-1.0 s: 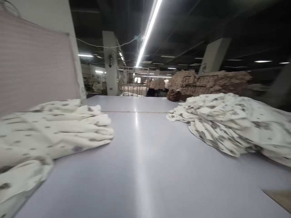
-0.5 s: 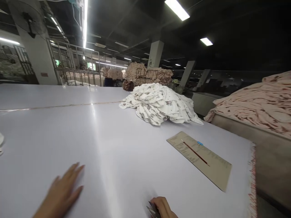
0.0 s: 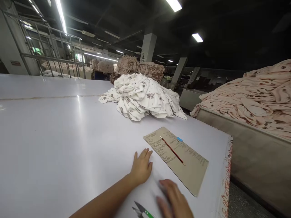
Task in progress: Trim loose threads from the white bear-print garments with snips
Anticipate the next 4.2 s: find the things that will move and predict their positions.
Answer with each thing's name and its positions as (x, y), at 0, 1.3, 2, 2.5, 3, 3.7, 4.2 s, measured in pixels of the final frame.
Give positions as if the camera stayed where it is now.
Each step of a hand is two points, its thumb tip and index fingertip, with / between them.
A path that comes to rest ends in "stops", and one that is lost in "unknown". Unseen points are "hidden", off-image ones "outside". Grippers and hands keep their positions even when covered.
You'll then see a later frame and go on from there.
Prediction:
red pencil: (173, 151) (193, 148) (192, 147) (193, 147) (193, 147) (194, 160) (176, 146)
right hand: (160, 196)/(158, 183) (171, 146)/(176, 156) (172, 146)/(177, 155) (172, 146)/(177, 156) (171, 146)/(178, 156) (173, 145)/(172, 145) (178, 149)/(179, 147)

